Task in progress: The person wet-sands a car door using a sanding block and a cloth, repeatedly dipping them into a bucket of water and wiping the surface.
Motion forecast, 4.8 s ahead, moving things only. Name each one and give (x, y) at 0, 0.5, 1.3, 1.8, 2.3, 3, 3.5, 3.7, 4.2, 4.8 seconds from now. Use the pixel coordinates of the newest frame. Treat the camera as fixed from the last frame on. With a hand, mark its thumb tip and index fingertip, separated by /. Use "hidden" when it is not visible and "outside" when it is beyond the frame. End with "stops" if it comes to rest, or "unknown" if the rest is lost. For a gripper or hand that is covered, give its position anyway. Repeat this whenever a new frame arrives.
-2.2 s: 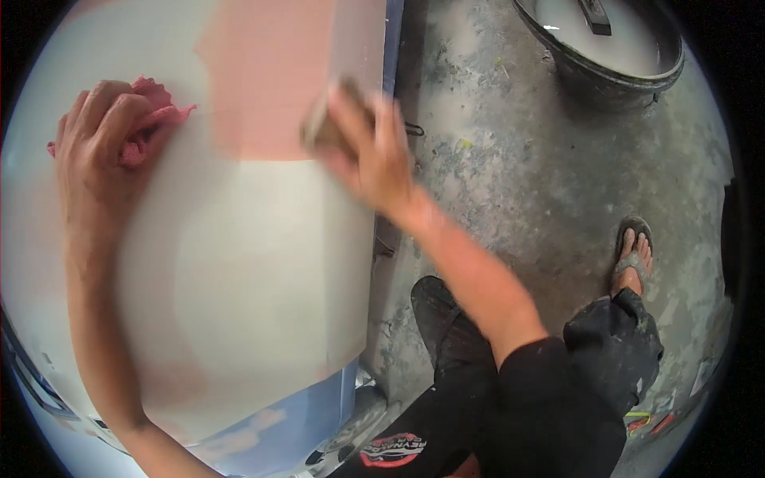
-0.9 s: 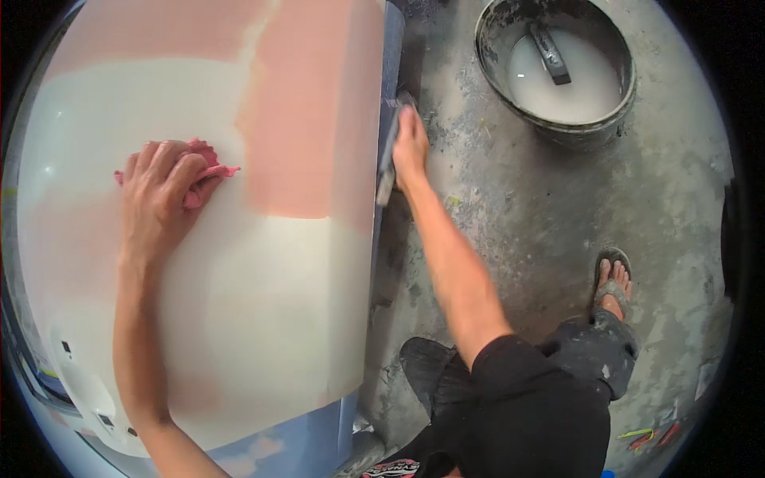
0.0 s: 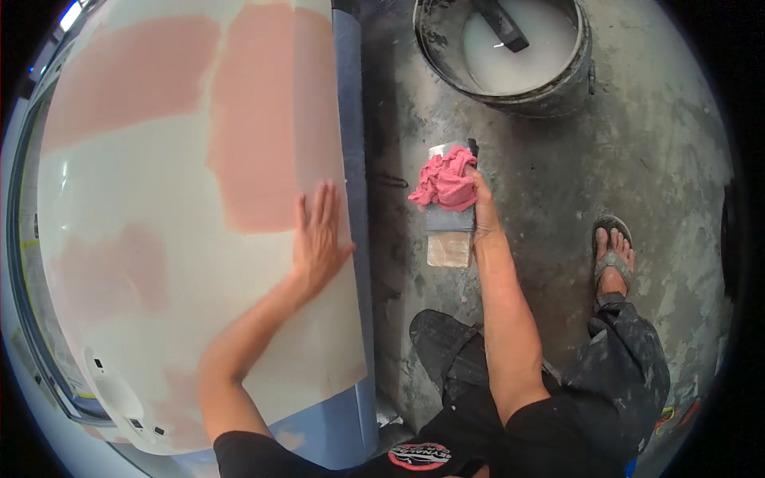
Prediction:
pink cloth: (446, 180) (471, 190) (458, 188) (464, 199) (455, 200) (467, 200) (463, 200) (457, 191) (519, 61) hidden
wooden sanding block wrapped in sandpaper: (451, 209) (472, 218) (460, 217) (467, 228) (457, 226) (466, 228) (462, 228) (456, 232) (479, 209) (489, 217)
right hand: (469, 163)/(441, 164) (490, 178)/(463, 174) (483, 173)/(457, 167) (484, 185)/(457, 182) (477, 184)/(450, 182) (488, 185)/(461, 182) (481, 184)/(457, 183) (481, 175)/(453, 176) (497, 167)/(476, 182) (487, 177)/(476, 182)

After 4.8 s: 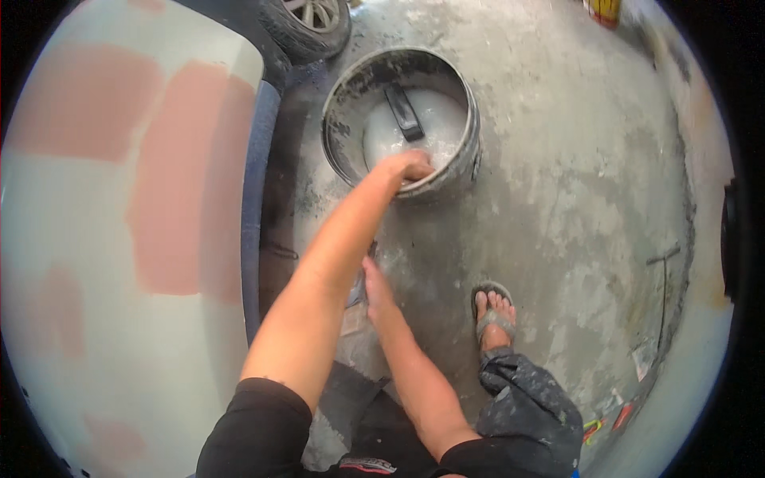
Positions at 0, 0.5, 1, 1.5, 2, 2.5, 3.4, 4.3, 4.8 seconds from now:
pink cloth: hidden hidden (411, 166) (145, 173) (116, 238) (60, 262) (56, 277) stops
wooden sanding block wrapped in sandpaper: (357, 293) (330, 285) (335, 315) (285, 284) (233, 321) (224, 318) (214, 307) (208, 304) (197, 279)
left hand: (429, 181)/(421, 178) (415, 180)/(406, 182) (434, 157)/(419, 168) (146, 165)/(155, 143) (117, 268)/(117, 254) (55, 286)/(58, 255) (51, 290)/(49, 267) stops
right hand: (354, 255)/(345, 259) (354, 253)/(353, 256) (320, 261)/(319, 259) (270, 258)/(284, 245) (222, 336)/(231, 301) (210, 326)/(218, 289) (204, 319)/(208, 280) (195, 321)/(195, 282) (193, 297)/(195, 257)

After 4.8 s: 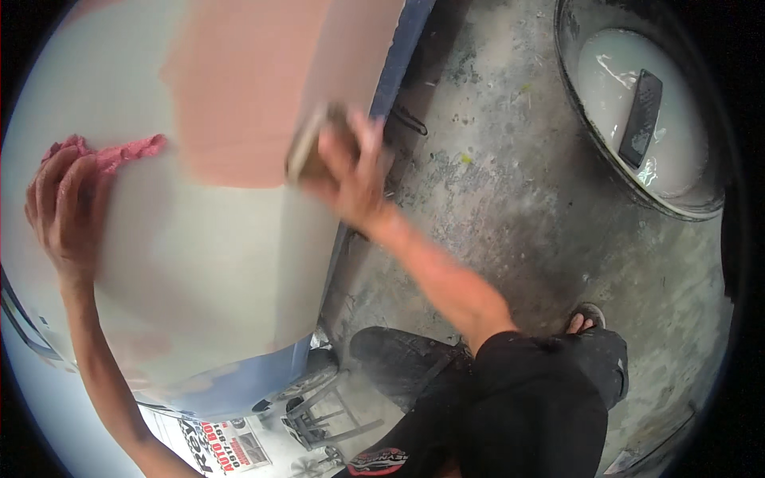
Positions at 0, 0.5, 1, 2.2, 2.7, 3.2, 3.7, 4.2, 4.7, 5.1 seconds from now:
wooden sanding block wrapped in sandpaper: (323, 149) (341, 97) (324, 90) (320, 191) (330, 194) (335, 205) (339, 193) (339, 197) (338, 190) (331, 119)
left hand: (92, 169)/(86, 147) (90, 170)/(83, 151) (86, 170)/(82, 149) (84, 169)/(78, 148) (90, 167)/(84, 147) (85, 172)/(78, 151) (86, 167)/(79, 148) (87, 170)/(78, 151) (89, 174)/(80, 154) (76, 175)/(72, 153)
right hand: (309, 170)/(330, 121) (324, 130)/(348, 84) (295, 141)/(313, 87) (305, 190)/(307, 155) (306, 201)/(319, 166) (305, 214)/(319, 180) (315, 200)/(333, 168) (314, 204)/(330, 167) (312, 199)/(332, 158) (318, 136)/(350, 87)

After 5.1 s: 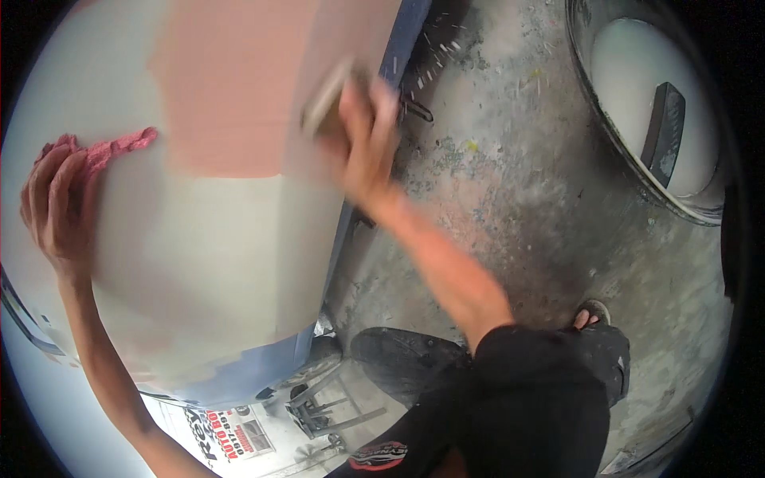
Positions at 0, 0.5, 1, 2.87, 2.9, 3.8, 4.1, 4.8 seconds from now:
pink cloth: (92, 157) (105, 146) (102, 145) (113, 135) (112, 138) (100, 144) (113, 145) (98, 149)
wooden sanding block wrapped in sandpaper: (339, 105) (334, 142) (343, 140) (376, 31) (356, 48) (354, 136) (353, 161) (389, 12)
left hand: (84, 165)/(79, 145) (84, 166)/(78, 144) (88, 164)/(80, 139) (98, 151)/(94, 128) (93, 154)/(89, 131) (89, 160)/(82, 140) stops
right hand: (326, 122)/(359, 73) (310, 157)/(332, 109) (329, 147)/(353, 101) (353, 49)/outside (339, 95)/(370, 41) (329, 20)/outside (325, 177)/(339, 132) (333, 29)/outside

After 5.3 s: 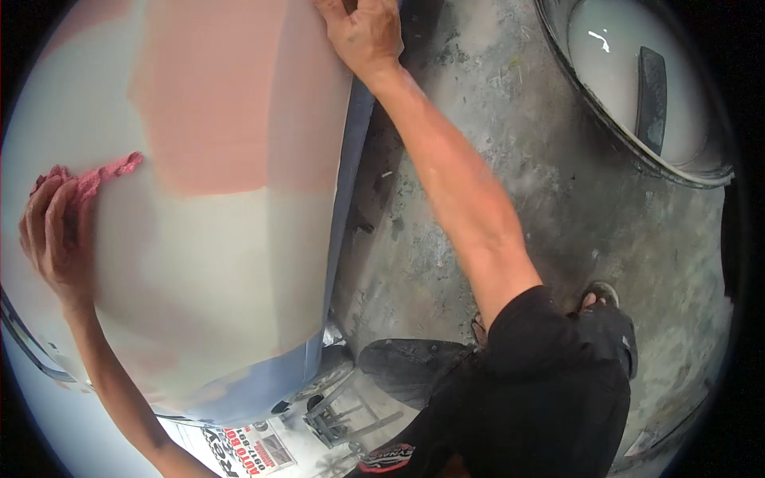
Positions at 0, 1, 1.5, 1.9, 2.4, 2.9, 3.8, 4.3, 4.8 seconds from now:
wooden sanding block wrapped in sandpaper: (351, 5) (328, 2) outside (297, 3) outside outside (295, 116) (317, 98) (326, 139)
right hand: (311, 10)/outside (285, 43)/outside (285, 20)/outside (259, 45)/outside (283, 5)/outside (300, 14)/outside (268, 149)/(278, 89) (292, 129)/(311, 73) (304, 173)/(322, 122)

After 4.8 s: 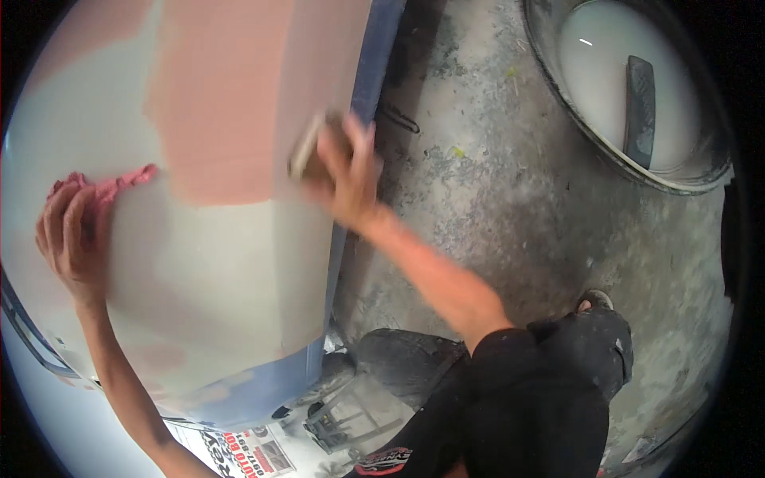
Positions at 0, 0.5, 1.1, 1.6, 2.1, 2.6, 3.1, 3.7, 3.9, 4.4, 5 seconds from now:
pink cloth: (99, 192) (97, 191) (95, 188) (95, 188) (94, 187) (96, 186) (95, 189) (96, 188) (98, 184) (383, 182) (390, 297)
wooden sanding block wrapped in sandpaper: (325, 149) (335, 101) outside outside outside outside outside (360, 19) (327, 216) (417, 179) (415, 259)
left hand: (90, 198)/(82, 182) (88, 202)/(79, 184) (91, 199)/(79, 182) (91, 200)/(79, 183) (93, 197)/(82, 181) (92, 197)/(80, 181) (91, 199)/(80, 181) (88, 199)/(79, 180) (90, 195)/(80, 180) (391, 182)/(385, 178) (387, 266)/(399, 268)
right hand: (304, 182)/(322, 134) (311, 140)/(333, 88) (308, 15)/outside (298, 21)/outside (298, 1)/outside (332, 21)/outside (345, 10)/outside (333, 38)/outside (302, 238)/(328, 195) (441, 153)/(438, 135) (317, 237)/(339, 179)

